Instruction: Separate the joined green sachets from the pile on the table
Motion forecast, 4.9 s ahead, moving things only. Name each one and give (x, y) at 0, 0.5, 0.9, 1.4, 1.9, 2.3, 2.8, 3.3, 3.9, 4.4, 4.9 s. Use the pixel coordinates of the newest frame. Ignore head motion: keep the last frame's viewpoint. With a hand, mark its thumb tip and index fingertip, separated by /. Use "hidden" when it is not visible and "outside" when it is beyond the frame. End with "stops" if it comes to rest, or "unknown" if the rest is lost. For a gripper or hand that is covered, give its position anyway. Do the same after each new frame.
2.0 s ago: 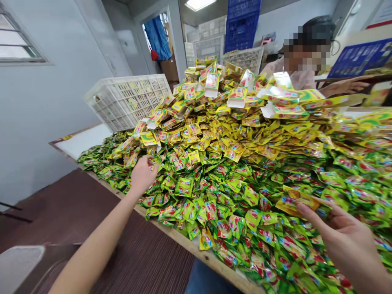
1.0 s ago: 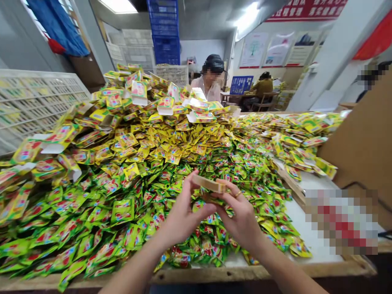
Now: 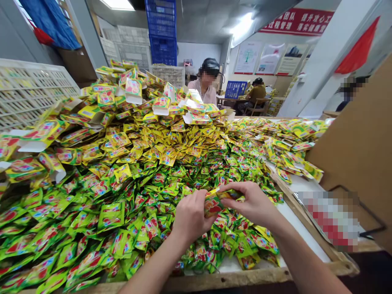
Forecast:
small yellow-green carton: (211, 204) (199, 199) (205, 194) (244, 189) hidden hidden hidden hidden hidden hidden hidden
yellow and green sachet bunch: hidden hidden hidden hidden hidden (201, 194) (212, 197) (213, 203) (223, 204) (235, 196) (223, 215)
left hand: (213, 207)/(205, 194) (206, 204)/(196, 193) (203, 198)/(195, 184) (203, 206)/(199, 189) (183, 189)/(184, 187) (199, 198)/(198, 192) (208, 202)/(205, 208) (208, 217)/(210, 213) (225, 224)/(219, 229) (172, 157)/(165, 154) (219, 208)/(219, 208)
right hand: (219, 198)/(215, 192) (200, 200)/(202, 202) (207, 194)/(204, 195) (248, 187)/(248, 178) (210, 202)/(204, 203) (205, 205)/(205, 203) (209, 208)/(220, 200) (223, 196)/(213, 215) (222, 192)/(224, 202) (234, 186)/(231, 200) (221, 194)/(218, 205)

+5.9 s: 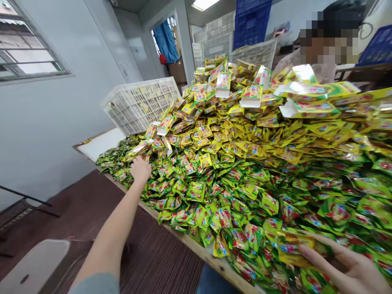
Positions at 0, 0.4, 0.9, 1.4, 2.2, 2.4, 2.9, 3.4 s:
yellow and green sachet bunch: (295, 248) (295, 243) outside (348, 224) (331, 224) hidden hidden hidden
small yellow-green carton: hidden (143, 157) (298, 210) (297, 218) (303, 226) (306, 226) (301, 223) (307, 213)
left hand: (150, 162)/(143, 157) (157, 167)/(153, 164) (281, 218)/(285, 194) (284, 218)/(286, 201) (292, 227)/(295, 208) (298, 228)/(298, 208) (285, 224)/(292, 206) (308, 230)/(285, 190)
right hand: (299, 246)/(298, 237) (298, 242)/(292, 232) outside (347, 231)/(351, 222) (332, 228)/(329, 213) (323, 226)/(333, 222) (316, 224)/(303, 224) (334, 219)/(322, 212)

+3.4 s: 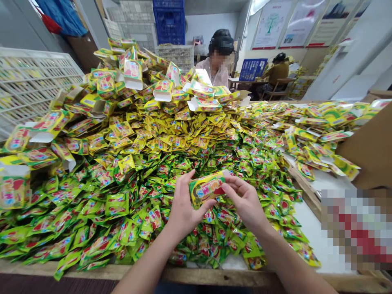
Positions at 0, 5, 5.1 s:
right hand: (220, 185)/(217, 182) (227, 182)/(229, 181) (228, 181)/(229, 180)

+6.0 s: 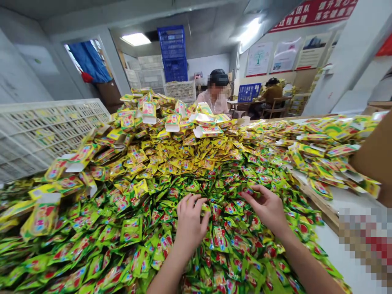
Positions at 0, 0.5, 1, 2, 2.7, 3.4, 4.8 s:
yellow and green sachet bunch: hidden hidden (193, 174) (236, 206) (245, 242) (233, 213) hidden
small yellow-green carton: hidden hidden hidden (158, 124) (229, 223) (217, 220) (222, 223)
left hand: (204, 209)/(205, 199) (176, 170)/(173, 168) (193, 177)/(192, 176) (174, 128)/(172, 127) (243, 259)/(235, 203) (210, 225)/(207, 208) (218, 230)/(213, 210)
right hand: (240, 192)/(245, 192) (244, 191)/(246, 199) (242, 193)/(247, 203) (233, 202)/(229, 199) (251, 247)/(234, 237) (229, 217)/(230, 209) (222, 219)/(225, 218)

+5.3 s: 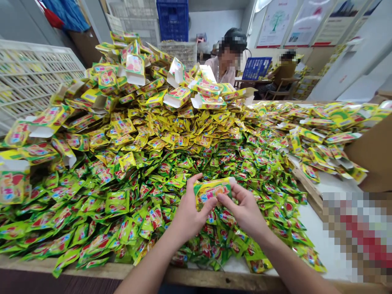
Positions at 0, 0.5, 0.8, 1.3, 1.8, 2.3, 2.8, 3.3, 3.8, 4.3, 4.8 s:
small yellow-green carton: (214, 192) (251, 175) hidden hidden hidden hidden hidden hidden hidden hidden hidden
yellow and green sachet bunch: hidden hidden hidden hidden hidden (236, 180) (257, 169) (255, 166) (256, 168) (231, 190) hidden
small yellow-green carton: (178, 96) (178, 96) (178, 96) (178, 96) (178, 96) (178, 96) (178, 96) (196, 108) (198, 164) (214, 196) (219, 202)
left hand: (213, 197)/(204, 177) (211, 197)/(199, 174) (208, 194)/(202, 177) (202, 168)/(201, 163) (184, 147)/(186, 139) (241, 170)/(226, 176) (242, 136)/(232, 143) (216, 106)/(211, 111) (206, 165)/(199, 155) (219, 200)/(212, 186) (224, 208)/(216, 189)
right hand: (217, 193)/(214, 188) (260, 164)/(258, 157) (261, 141)/(261, 145) (230, 160)/(235, 158) (239, 178)/(238, 179) (246, 176)/(233, 176) (262, 166)/(249, 165) (253, 165)/(248, 169) (256, 163)/(254, 170) (229, 196)/(228, 188) (224, 193)/(227, 193)

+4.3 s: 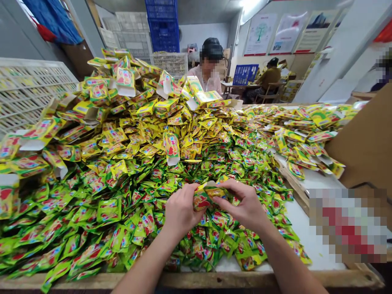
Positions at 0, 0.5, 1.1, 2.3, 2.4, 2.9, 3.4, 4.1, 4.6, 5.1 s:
small yellow-green carton: (203, 198) (206, 204) (205, 191) (285, 122) (302, 119) hidden hidden hidden hidden hidden
yellow and green sachet bunch: hidden hidden hidden hidden hidden hidden hidden hidden (182, 154) (215, 189)
left hand: (208, 202)/(201, 188) (212, 209)/(204, 191) (206, 199)/(200, 183) (186, 183)/(180, 172) (181, 182)/(174, 172) (195, 192)/(198, 182) (195, 198)/(197, 196) (191, 156)/(192, 154) (188, 155)/(185, 158) unknown
right hand: (214, 197)/(213, 190) (209, 194)/(213, 194) (208, 193)/(207, 190) (280, 130)/(302, 125) (280, 130)/(293, 124) (217, 180)/(212, 172) (224, 169)/(221, 166) (225, 181)/(227, 167) (230, 179)/(229, 177) (227, 194)/(218, 196)

